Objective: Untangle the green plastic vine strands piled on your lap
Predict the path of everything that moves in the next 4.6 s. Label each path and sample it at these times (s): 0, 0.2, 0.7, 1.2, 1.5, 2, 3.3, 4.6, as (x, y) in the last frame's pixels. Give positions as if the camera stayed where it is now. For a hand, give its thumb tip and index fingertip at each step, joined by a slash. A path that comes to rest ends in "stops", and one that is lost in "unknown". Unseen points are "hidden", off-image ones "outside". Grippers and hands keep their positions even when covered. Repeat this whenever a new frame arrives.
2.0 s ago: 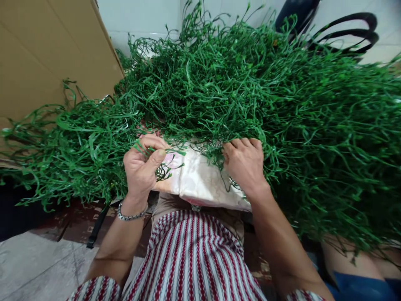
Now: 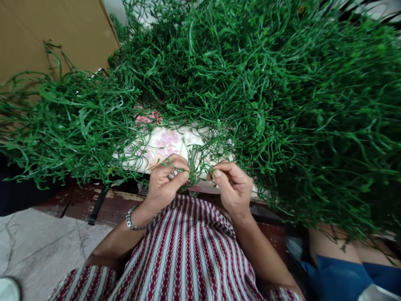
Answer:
green plastic vine sprig: (194, 173) (190, 171) (192, 170) (191, 173) (190, 184) (193, 177) (189, 184) (186, 175)
left hand: (190, 171)/(190, 174) (184, 163)/(185, 165) (184, 166)/(180, 151) (181, 173)/(185, 169) (181, 174)/(189, 173) (183, 174)/(189, 173) (184, 183)/(180, 189) (180, 173)/(181, 165)
right hand: (213, 172)/(211, 173) (210, 177)/(209, 178) (205, 176)/(205, 178) (200, 178)/(199, 179) (203, 177)/(198, 172) (200, 179)/(195, 178) (201, 177)/(196, 180) (198, 175)/(198, 175)

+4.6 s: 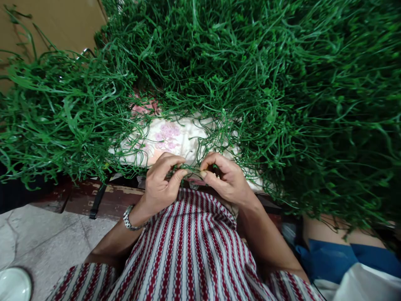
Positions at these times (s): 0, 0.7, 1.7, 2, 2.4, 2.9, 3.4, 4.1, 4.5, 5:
green plastic vine sprig: (190, 171) (191, 171) (198, 163) (201, 167) (200, 167) (199, 174) (199, 183) (193, 166) (194, 164) (196, 167)
left hand: (184, 169)/(186, 161) (183, 168)/(190, 168) (188, 162)/(194, 160) (192, 172)/(199, 169) (191, 169)/(197, 170) (188, 166)/(193, 169) (193, 179)/(196, 187) (181, 160)/(188, 155) (188, 162)/(188, 161) (192, 165)/(192, 167)
right hand: (204, 172)/(204, 171) (196, 169)/(198, 169) (207, 160)/(208, 162) (204, 161)/(209, 169) (208, 164)/(209, 169) (210, 177)/(214, 180) (200, 184)/(206, 187) (228, 165)/(223, 171) (206, 170)/(202, 172) (197, 171)/(196, 172)

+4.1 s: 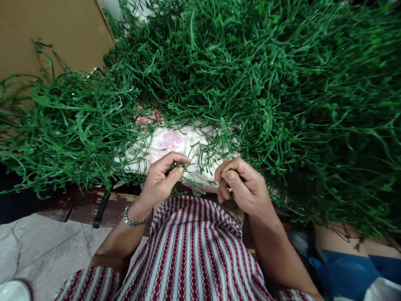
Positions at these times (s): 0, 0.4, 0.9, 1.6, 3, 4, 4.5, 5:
green plastic vine sprig: (194, 174) (195, 172) (197, 175) (185, 196) (188, 181) (194, 177) (191, 177) (192, 181)
left hand: (183, 168)/(189, 163) (189, 170)/(189, 169) (193, 173)/(193, 175) (191, 189)/(185, 194) (190, 171)/(196, 166) (192, 174)/(189, 175) (191, 171)/(190, 173) (194, 172)/(191, 173)
right hand: (228, 173)/(223, 178) (206, 178)/(203, 179) (198, 178)/(197, 180) (203, 197)/(206, 204) (214, 170)/(210, 178) (200, 175)/(200, 178) (192, 184)/(193, 175) (194, 179)/(194, 178)

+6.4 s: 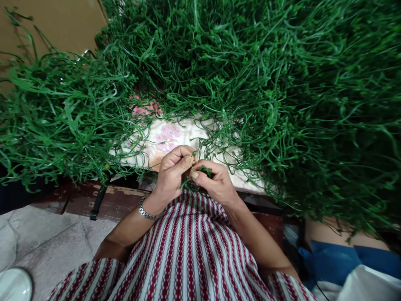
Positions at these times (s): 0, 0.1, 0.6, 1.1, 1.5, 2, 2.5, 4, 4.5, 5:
green plastic vine sprig: (192, 178) (184, 179) (189, 169) (192, 173) (199, 176) (194, 176) (188, 198) (195, 202) (189, 194) (183, 187)
left hand: (192, 152)/(189, 160) (184, 144)/(182, 154) (195, 150)/(191, 159) (197, 154)/(196, 142) (195, 170)/(193, 173) (197, 179)/(192, 181) (194, 190)/(182, 196) (198, 188)/(201, 195) unknown
right hand: (190, 174)/(192, 178) (191, 177)/(191, 182) (243, 172)/(238, 172) (196, 175)/(196, 171) (201, 175)/(200, 171) (198, 179)/(198, 176) (193, 196)/(197, 196) (201, 196)/(203, 200) outside unknown

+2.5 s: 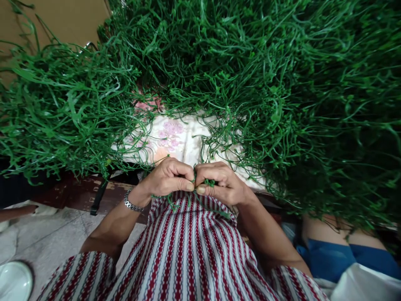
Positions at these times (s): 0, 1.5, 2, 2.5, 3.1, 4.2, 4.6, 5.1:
green plastic vine sprig: (191, 193) (198, 197) (192, 190) (186, 182) (204, 164) (196, 170) (197, 172) (198, 168)
left hand: (197, 185)/(185, 191) (202, 184)/(204, 191) unknown
right hand: (197, 191)/(200, 192) (203, 192)/(206, 195) outside unknown

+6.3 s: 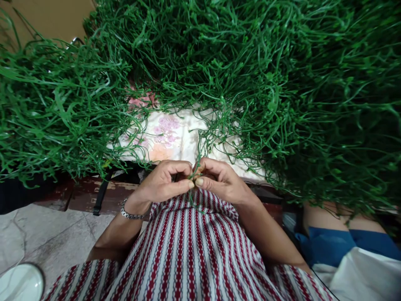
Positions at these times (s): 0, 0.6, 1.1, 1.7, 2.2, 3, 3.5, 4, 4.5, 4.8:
green plastic vine sprig: (195, 177) (196, 171) (200, 173) (190, 163) (168, 169) (183, 159) (188, 151) (206, 140) (208, 145) (197, 151)
left hand: (193, 181)/(181, 185) (195, 174)/(186, 181) (194, 176)/(190, 185) (193, 164)/(182, 176) (175, 154)/(172, 165) (190, 157)/(183, 168) (186, 140)/(185, 149) (199, 147)/(205, 131) (198, 156)/(202, 160) (194, 150)/(196, 154)
right hand: (197, 181)/(198, 179) (200, 174)/(198, 174) (196, 181)/(203, 182) (193, 176)/(201, 188) (193, 195)/(202, 209) (188, 167)/(193, 175) (204, 180)/(205, 185) (207, 144)/(207, 151) (217, 134)/(211, 131) (198, 153)/(197, 147)

